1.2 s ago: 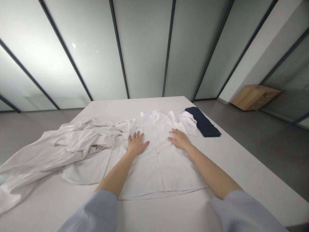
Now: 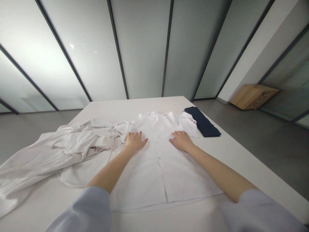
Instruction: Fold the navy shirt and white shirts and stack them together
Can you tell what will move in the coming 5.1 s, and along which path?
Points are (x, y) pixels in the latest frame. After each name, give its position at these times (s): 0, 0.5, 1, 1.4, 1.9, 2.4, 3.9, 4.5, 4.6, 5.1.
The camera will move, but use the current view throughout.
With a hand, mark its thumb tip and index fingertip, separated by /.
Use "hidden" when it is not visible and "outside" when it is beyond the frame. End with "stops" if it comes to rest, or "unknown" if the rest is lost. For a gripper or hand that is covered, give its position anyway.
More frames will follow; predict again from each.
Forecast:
white button-up shirt: (158, 153) (157, 155) (158, 163) (158, 161) (156, 153) (155, 148) (155, 142) (154, 142) stops
left hand: (147, 139)/(141, 135) (150, 137)/(146, 130) (146, 126)/(145, 125) (142, 126)/(141, 125) (151, 127)/(147, 119) (151, 131)/(146, 125) (147, 138)/(145, 131) (142, 137)/(144, 129) (142, 136)/(144, 129) (139, 137)/(138, 135)
right hand: (171, 138)/(172, 135) (163, 134)/(163, 128) (161, 127)/(160, 128) (160, 123)/(161, 122) (156, 124)/(154, 117) (158, 131)/(161, 125) (206, 88)/(200, 93) (168, 135)/(166, 135) (172, 132)/(169, 133) (175, 130)/(174, 131)

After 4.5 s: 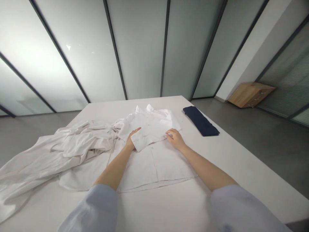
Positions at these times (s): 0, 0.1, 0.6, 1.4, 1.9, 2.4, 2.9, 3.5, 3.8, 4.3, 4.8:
left hand: (142, 137)/(143, 129) (141, 136)/(143, 129) (139, 138)/(138, 136) (119, 155)/(120, 150) (113, 154)/(115, 150) (118, 153)/(121, 149) (119, 149)/(124, 143) (127, 161)/(127, 162) (136, 144)/(137, 142) (141, 144)/(141, 137) (141, 144)/(141, 137)
right hand: (168, 135)/(165, 135) (171, 132)/(169, 133) (175, 129)/(173, 131) (175, 129)/(173, 131) (168, 130)/(169, 125) (175, 118)/(173, 119) (170, 125)/(170, 121) (179, 118)/(178, 116) (168, 125)/(167, 122) (167, 133)/(166, 129) (168, 134)/(166, 130)

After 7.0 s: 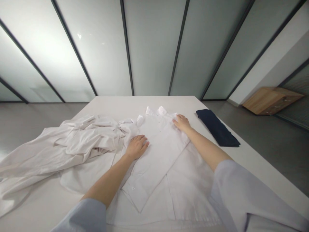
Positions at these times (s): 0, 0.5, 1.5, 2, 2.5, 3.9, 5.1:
left hand: (147, 143)/(148, 140) (148, 143)/(147, 140) (146, 143)/(143, 137) (138, 133)/(139, 135) (177, 137)/(177, 133) (136, 113)/(135, 115) (128, 133)/(134, 128)
right hand: (173, 120)/(176, 116) (173, 120)/(176, 117) (174, 143)/(175, 136) (176, 143)/(175, 137) (178, 133)/(173, 128) (198, 157)/(194, 150) (212, 171)/(209, 174)

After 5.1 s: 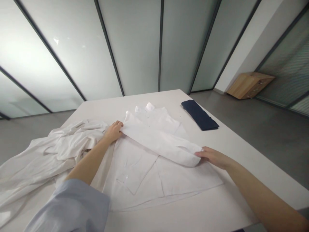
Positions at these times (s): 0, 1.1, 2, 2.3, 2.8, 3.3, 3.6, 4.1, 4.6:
left hand: (119, 132)/(124, 127) (124, 118)/(123, 109) (125, 114)/(123, 111) (123, 124)/(121, 126) (131, 127)/(129, 122) (134, 132)/(130, 126) (134, 134)/(130, 127) (135, 133)/(129, 131) (135, 127)/(131, 122)
right hand: (194, 152)/(193, 156) (175, 134)/(174, 131) (175, 134)/(173, 130) (175, 134)/(173, 130) (176, 131)/(176, 131) (174, 134)/(172, 129) (174, 131)/(174, 131) (174, 129)/(177, 132) (164, 123)/(165, 119)

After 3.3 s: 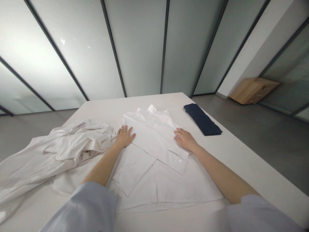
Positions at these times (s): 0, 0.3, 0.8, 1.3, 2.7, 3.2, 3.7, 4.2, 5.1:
white button-up shirt: (154, 148) (154, 150) (155, 153) (154, 155) (156, 155) (156, 155) (156, 155) (156, 163) (156, 160)
right hand: (176, 137)/(174, 132) (176, 135)/(176, 134) (175, 133)/(179, 135) (166, 126)/(167, 122) (175, 123)/(177, 124) (175, 120)/(176, 120) (165, 130)/(167, 124) (165, 129)/(168, 129) (162, 116)/(160, 117)

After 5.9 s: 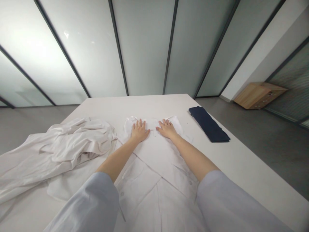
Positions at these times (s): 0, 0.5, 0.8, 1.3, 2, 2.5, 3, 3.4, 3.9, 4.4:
white button-up shirt: (157, 165) (157, 156) (156, 144) (153, 133) (154, 134) (155, 135) (154, 134) (154, 133) (154, 129) (156, 140)
left hand: (150, 130)/(144, 121) (154, 138)/(147, 129) (152, 129)/(147, 123) (146, 138)/(142, 132) (142, 149)/(141, 146) (147, 170)/(145, 157) (145, 161)/(146, 161) (145, 160)/(144, 158) (121, 154)/(130, 146) (105, 164)/(114, 160)
right hand: (156, 128)/(159, 122) (159, 127)/(160, 121) (157, 137)/(159, 130) (157, 128)/(159, 122) (170, 150)/(171, 152) (170, 154)/(170, 152) (163, 167)/(163, 159) (170, 157)/(164, 155) (190, 146)/(182, 140) (210, 160)/(199, 158)

